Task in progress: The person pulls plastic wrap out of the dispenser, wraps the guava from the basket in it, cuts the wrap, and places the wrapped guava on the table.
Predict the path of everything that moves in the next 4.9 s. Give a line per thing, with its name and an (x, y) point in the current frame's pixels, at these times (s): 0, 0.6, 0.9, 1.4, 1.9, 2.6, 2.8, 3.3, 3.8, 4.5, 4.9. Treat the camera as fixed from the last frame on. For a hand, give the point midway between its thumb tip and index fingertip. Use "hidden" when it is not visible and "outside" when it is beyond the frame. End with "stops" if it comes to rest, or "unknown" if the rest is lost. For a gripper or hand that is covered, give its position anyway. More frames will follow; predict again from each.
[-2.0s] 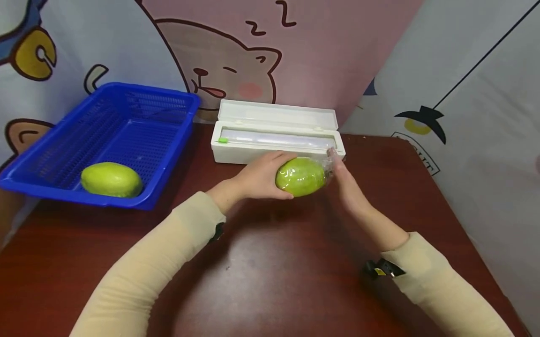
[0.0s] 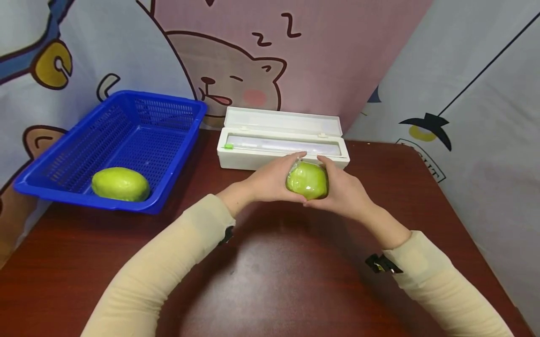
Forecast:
green guava in plastic wrap: (307, 180) (307, 183) (314, 172) (322, 173) (382, 167) (396, 152) (390, 150) (378, 153) (389, 161) stops
left hand: (314, 176) (303, 159) (305, 161) (314, 165) (354, 161) (374, 159) (373, 161) (373, 166) (331, 144) (262, 134) (250, 140)
right hand: (316, 181) (309, 177) (324, 159) (323, 168) (370, 161) (391, 157) (388, 157) (385, 160) (392, 154) (370, 148) (351, 148)

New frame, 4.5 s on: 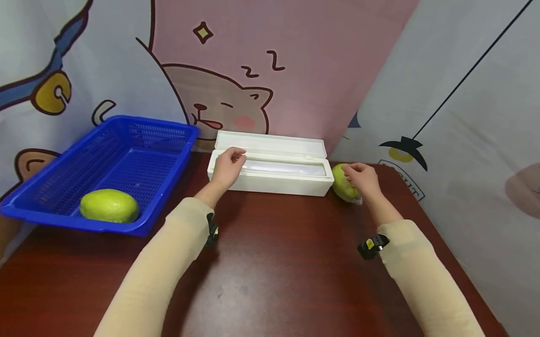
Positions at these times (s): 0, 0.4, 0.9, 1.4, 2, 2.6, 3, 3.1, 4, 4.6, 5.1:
left hand: (251, 154) (240, 159) (233, 164) (230, 163) (228, 164) (236, 163) (234, 161) (233, 158) (233, 155) (233, 148) (231, 140)
right hand: (351, 166) (334, 167) (325, 170) (328, 172) (326, 169) (323, 166) (322, 165) (322, 165) (319, 165) (322, 160) (325, 152)

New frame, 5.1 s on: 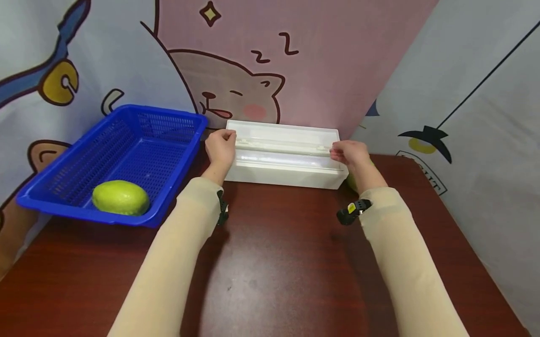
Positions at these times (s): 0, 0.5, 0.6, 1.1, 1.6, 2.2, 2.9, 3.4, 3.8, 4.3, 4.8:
clear plastic wrap sheet: (283, 154) (284, 148) (284, 148) (285, 145) (286, 143) (288, 140) (291, 134) (293, 133) (293, 131) (293, 139) (292, 159)
left hand: (240, 131) (238, 123) (238, 121) (237, 115) (236, 110) (234, 104) (233, 96) (230, 91) (230, 99) (231, 115) (231, 140)
right hand: (340, 144) (345, 137) (346, 136) (353, 131) (358, 126) (366, 121) (379, 113) (389, 111) (392, 116) (390, 128) (378, 155)

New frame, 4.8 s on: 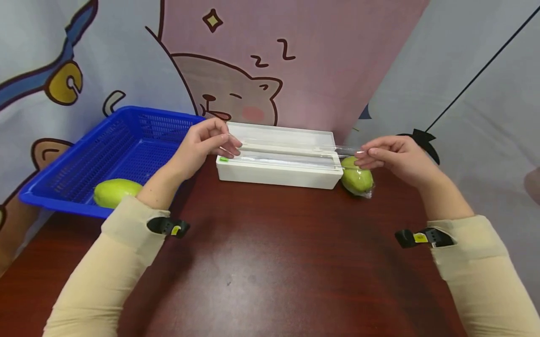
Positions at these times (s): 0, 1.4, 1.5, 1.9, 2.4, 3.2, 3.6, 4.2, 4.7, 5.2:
clear plastic wrap sheet: (291, 155) (282, 202) (282, 203) (282, 205) (281, 209) (280, 213) stops
left hand: (234, 138) (233, 216) (233, 217) (236, 217) (243, 224) (244, 221) (243, 205) (198, 153) (145, 157) (128, 180)
right hand: (370, 153) (344, 231) (342, 233) (336, 233) (336, 247) (345, 232) (332, 219) (327, 225) (329, 232) unknown

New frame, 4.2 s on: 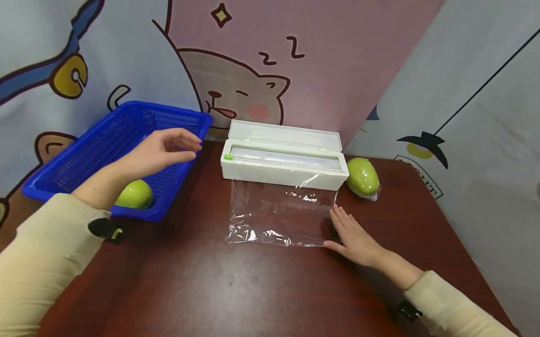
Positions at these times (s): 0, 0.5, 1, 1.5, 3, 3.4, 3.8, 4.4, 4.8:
green guava: (132, 195) (132, 195) (132, 195) (124, 193) (143, 150) (156, 141) (190, 144) (228, 149) (264, 173)
left hand: (204, 151) (150, 153) (132, 176) (123, 187) (147, 145) (161, 134) (194, 137) (233, 144) (267, 167)

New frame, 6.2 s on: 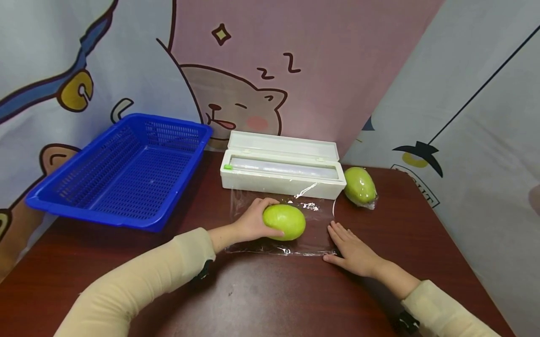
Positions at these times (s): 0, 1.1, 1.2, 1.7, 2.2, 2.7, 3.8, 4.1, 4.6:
clear plastic wrap sheet: (282, 223) (282, 223) (282, 223) (281, 223) (280, 221) (282, 219) (281, 217) (280, 215) (283, 211)
left hand: (288, 219) (274, 219) (268, 221) (250, 254) (249, 252) (281, 237) (282, 222) (282, 218) (282, 215)

